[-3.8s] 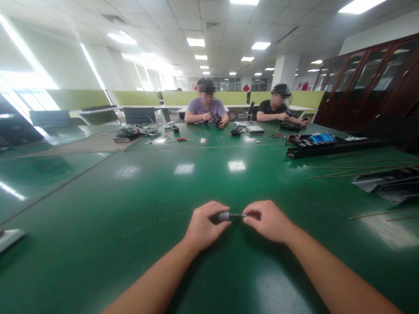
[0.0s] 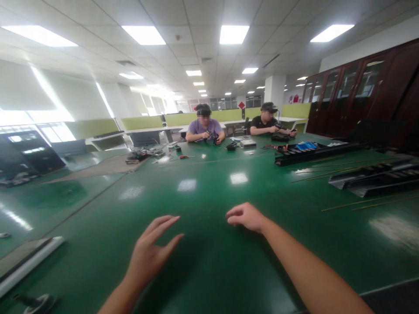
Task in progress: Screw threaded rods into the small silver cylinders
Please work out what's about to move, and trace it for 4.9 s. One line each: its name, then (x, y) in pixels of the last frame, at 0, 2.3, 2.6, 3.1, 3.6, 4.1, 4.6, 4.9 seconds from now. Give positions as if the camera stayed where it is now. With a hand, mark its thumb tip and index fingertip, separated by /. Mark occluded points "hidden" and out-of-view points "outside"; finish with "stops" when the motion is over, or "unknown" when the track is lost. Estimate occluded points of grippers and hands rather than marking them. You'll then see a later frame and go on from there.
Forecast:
silver cylinder with threaded rod: (39, 304) hidden hidden (206, 215) (208, 219) stops
right hand: (228, 223)/(225, 219) (240, 217)/(232, 210) (241, 217)/(234, 212) (230, 227)/(226, 217) (223, 232)/(221, 220) (223, 229)/(219, 219) (222, 228)/(217, 221) (221, 228)/(216, 222)

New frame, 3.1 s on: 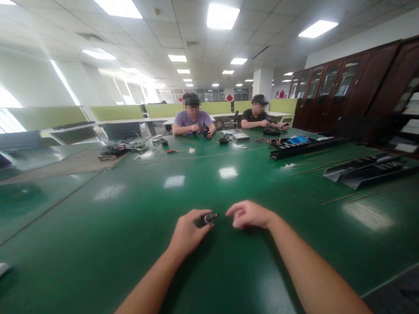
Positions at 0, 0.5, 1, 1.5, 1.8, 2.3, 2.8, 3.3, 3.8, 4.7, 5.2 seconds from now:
left hand: (212, 224)/(213, 213) (214, 229)/(214, 214) (215, 231)/(217, 221) (217, 231)/(217, 221) (217, 231)/(217, 221) (217, 231)/(216, 221) (217, 231)/(217, 222) (216, 230)/(216, 221) (215, 229)/(215, 219) stops
right hand: (234, 229)/(227, 217) (226, 235)/(221, 222) (225, 231)/(220, 221) (225, 231)/(218, 224) (223, 230)/(218, 225) (222, 229)/(217, 225) (222, 229)/(218, 225) (223, 228)/(219, 225) (223, 226)/(220, 224) (224, 224)/(222, 222) (224, 223)/(222, 222)

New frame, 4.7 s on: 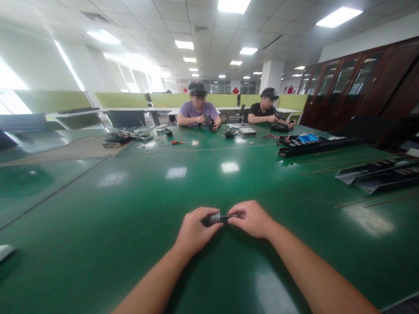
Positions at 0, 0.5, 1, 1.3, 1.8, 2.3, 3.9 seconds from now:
silver cylinder with threaded rod: (216, 218) (215, 218) (215, 217) (214, 217) (214, 216) (214, 216) (208, 210)
left hand: (220, 223)/(220, 213) (219, 223)/(219, 212) (219, 223)/(219, 212) (219, 222)/(218, 212) (218, 222)/(217, 211) (218, 222)/(217, 210) (214, 212)/(212, 205)
right hand: (230, 220)/(228, 219) (231, 219)/(227, 219) (231, 219)/(228, 218) (231, 219)/(229, 218) (232, 217)/(230, 216) (233, 216)/(231, 215) (243, 201)/(244, 207)

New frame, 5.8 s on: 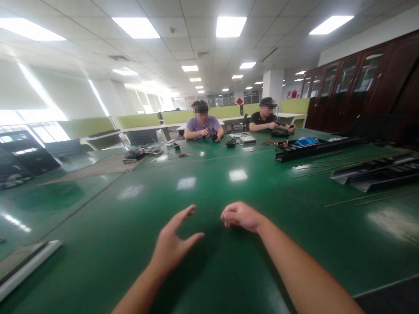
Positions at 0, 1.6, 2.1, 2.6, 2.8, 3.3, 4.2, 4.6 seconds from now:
silver cylinder with threaded rod: hidden hidden hidden (118, 232) (180, 207) (206, 215) (211, 220) (211, 220)
right hand: (221, 217)/(222, 220) (223, 211)/(221, 215) (223, 212)/(220, 215) (225, 212)/(222, 213) (228, 210)/(225, 209) (224, 228)/(221, 211) (220, 237)/(219, 220) (223, 230)/(219, 219)

